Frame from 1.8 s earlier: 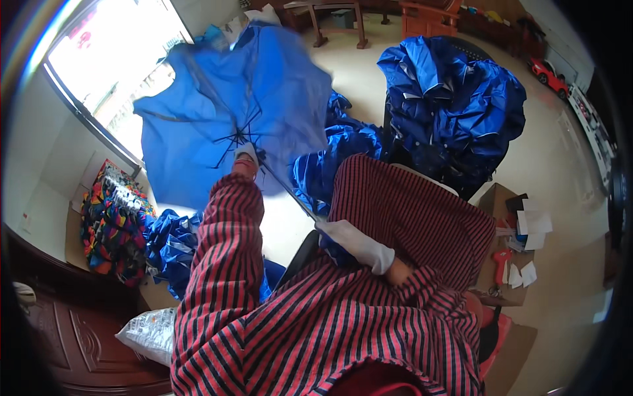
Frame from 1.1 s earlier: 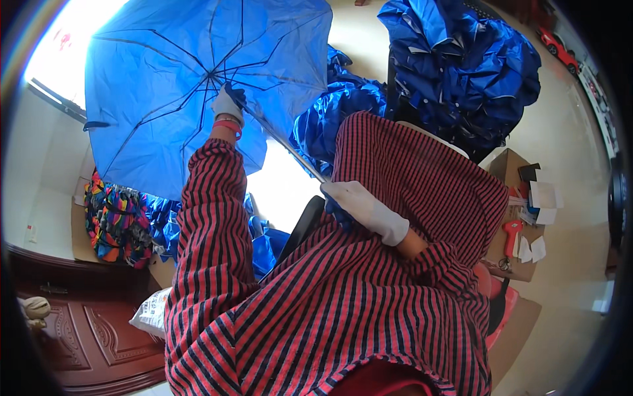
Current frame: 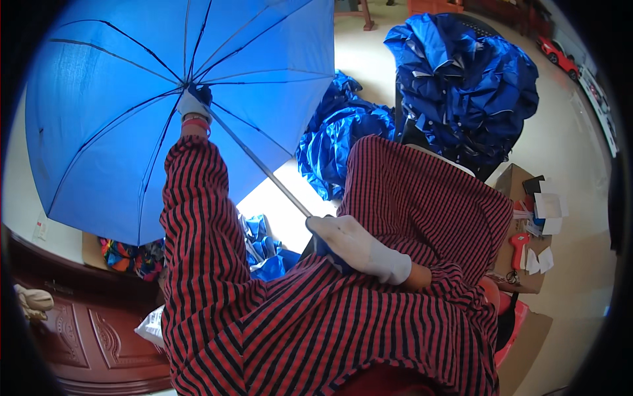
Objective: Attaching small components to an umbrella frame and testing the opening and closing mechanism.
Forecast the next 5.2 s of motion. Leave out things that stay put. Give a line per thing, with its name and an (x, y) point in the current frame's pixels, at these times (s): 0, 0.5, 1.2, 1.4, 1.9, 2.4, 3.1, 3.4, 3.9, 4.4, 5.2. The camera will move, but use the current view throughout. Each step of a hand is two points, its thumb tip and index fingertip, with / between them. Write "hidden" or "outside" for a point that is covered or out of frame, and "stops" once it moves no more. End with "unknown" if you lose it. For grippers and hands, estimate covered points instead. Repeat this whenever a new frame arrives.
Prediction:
blue umbrella with silver lining: (188, 87) (216, 27) (452, 60) (451, 91) (451, 93) (450, 91) (445, 98) (440, 102) (440, 103) (432, 90) (428, 89)
left hand: (194, 79)/(203, 83) (223, 18)/(229, 27) (457, 61)/(451, 67) (453, 92)/(451, 98) (424, 142)/(414, 136) (406, 186)/(404, 168) (403, 195)/(404, 178) (399, 197)/(399, 178) (395, 203)/(398, 182) (395, 192)/(399, 174) (394, 189)/(396, 174)
right hand: (317, 227)/(313, 237) (339, 191)/(345, 191) (450, 170)/(470, 149) (459, 189)/(473, 173) (461, 199)/(466, 180) (476, 193)/(477, 179) (524, 161)/(530, 151) (528, 131)/(530, 123) (516, 74)/(516, 76) (589, 185)/(597, 179) (503, 261)/(510, 259)

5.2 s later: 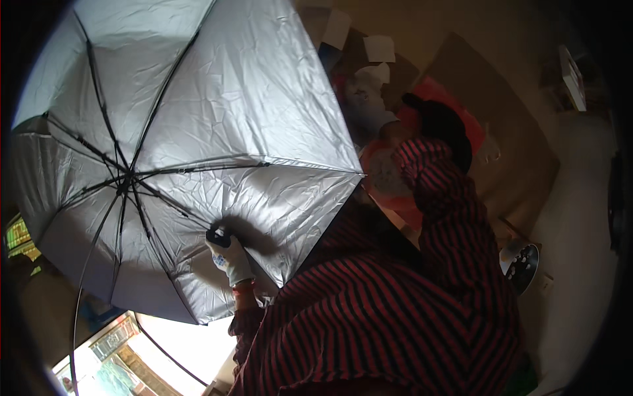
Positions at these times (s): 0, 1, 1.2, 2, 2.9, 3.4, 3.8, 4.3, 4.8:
blue umbrella with silver lining: (128, 180) (137, 169) (134, 171) (136, 168) (135, 168) (173, 186) (174, 188) (173, 185) (159, 176)
red tagging gun: hidden (202, 189) (202, 192) (203, 194) (196, 188) (246, 212) (256, 239) (261, 237) (258, 229)
left hand: (230, 234)/(215, 227) (215, 222)/(210, 220) (198, 212)/(193, 212) (196, 210)/(197, 205) (197, 208)/(198, 205) (208, 218)/(211, 215) (231, 229)/(226, 231) (227, 225)/(225, 225) (227, 222)/(221, 219)
right hand: (348, 97)/(349, 84) (201, 205)/(208, 206) (203, 208)/(208, 208) (203, 210)/(210, 203) (196, 210)/(199, 205) (242, 230)/(249, 228) (253, 255)/(258, 249) (255, 251)/(259, 249) (252, 241)/(259, 238)

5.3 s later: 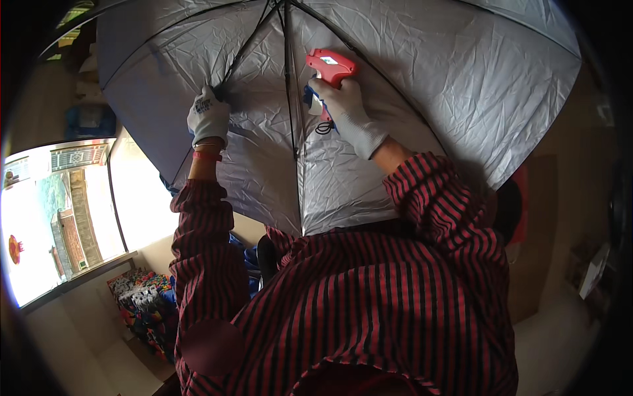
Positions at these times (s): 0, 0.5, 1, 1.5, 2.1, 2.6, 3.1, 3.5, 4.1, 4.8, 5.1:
blue umbrella with silver lining: (282, 10) outside (274, 1) (276, 3) (286, 50) (286, 50) (287, 41) (274, 25) outside stops
red tagging gun: (332, 69) (318, 85) (322, 79) (318, 76) (326, 164) (324, 166) (332, 159) (325, 90) (320, 87) (322, 78) (323, 76)
left hand: (219, 97)/(210, 91) (288, 91)/(286, 90) (287, 90)/(284, 91) (293, 91)/(296, 91) (301, 127)/(295, 125) (300, 128)/(291, 124) (304, 125)/(296, 120) (209, 102)/(203, 95) (292, 90)/(289, 84) stops
right hand: (313, 81)/(315, 85) (303, 97)/(303, 101) (305, 89)/(302, 90) (303, 85)/(307, 88) (307, 172)/(313, 178) (309, 177)/(314, 179) (314, 168)/(315, 171) (306, 101)/(307, 106) (306, 99)/(309, 106) (305, 83)/(303, 89) (302, 88)/(302, 90)

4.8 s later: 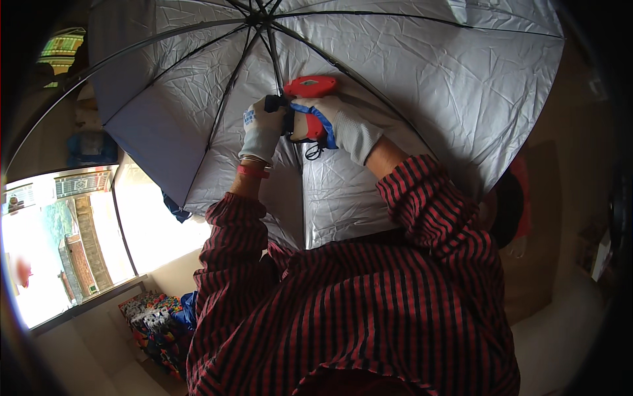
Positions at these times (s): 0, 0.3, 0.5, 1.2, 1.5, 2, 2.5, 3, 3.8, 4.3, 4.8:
blue umbrella with silver lining: (259, 20) (261, 18) (262, 21) (277, 67) (277, 66) (277, 64) (277, 60) (275, 60) (256, 15) (252, 21) (253, 23)
red tagging gun: (311, 90) (312, 89) (311, 89) (323, 177) (320, 180) (328, 171) (329, 172) (330, 171) (309, 89) stops
left hand: (282, 105)/(280, 101) (284, 105)/(283, 102) (290, 106)/(287, 104) (296, 146)/(288, 139) (297, 146)/(289, 139) (295, 140)/(291, 143) (295, 139)/(293, 135) (300, 142)/(296, 140) (267, 108)/(260, 98) (286, 103)/(287, 96) (285, 105)/(287, 97)
right hand: (295, 97)/(294, 103) (292, 102)/(293, 104) (294, 96)/(298, 102) (305, 188)/(311, 196) (305, 190)/(309, 194) (312, 182)/(319, 181) (315, 185)/(320, 183) (315, 184)/(318, 183) (295, 102)/(299, 110) (298, 101)/(303, 103) (297, 94)/(296, 100)

